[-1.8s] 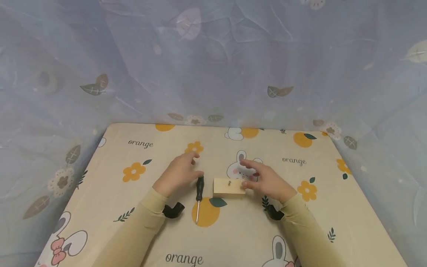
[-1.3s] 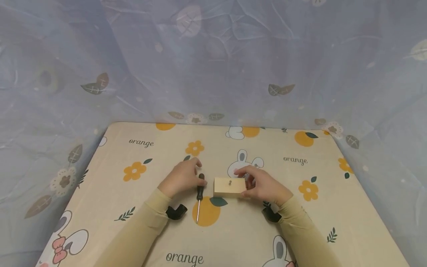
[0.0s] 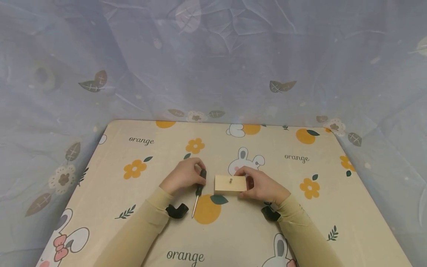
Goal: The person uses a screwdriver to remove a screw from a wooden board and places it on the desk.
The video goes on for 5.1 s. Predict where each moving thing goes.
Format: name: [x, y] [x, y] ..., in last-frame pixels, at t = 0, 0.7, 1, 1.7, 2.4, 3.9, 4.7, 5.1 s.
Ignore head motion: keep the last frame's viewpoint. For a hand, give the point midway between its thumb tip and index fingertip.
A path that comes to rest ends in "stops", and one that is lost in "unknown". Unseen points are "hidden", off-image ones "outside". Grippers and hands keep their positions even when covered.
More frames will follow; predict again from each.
black-handled screwdriver: [199, 190] [201, 173] [206, 164] [233, 159] [233, 162] stops
left hand: [205, 176] [206, 159] [211, 150] [237, 150] [238, 155] stops

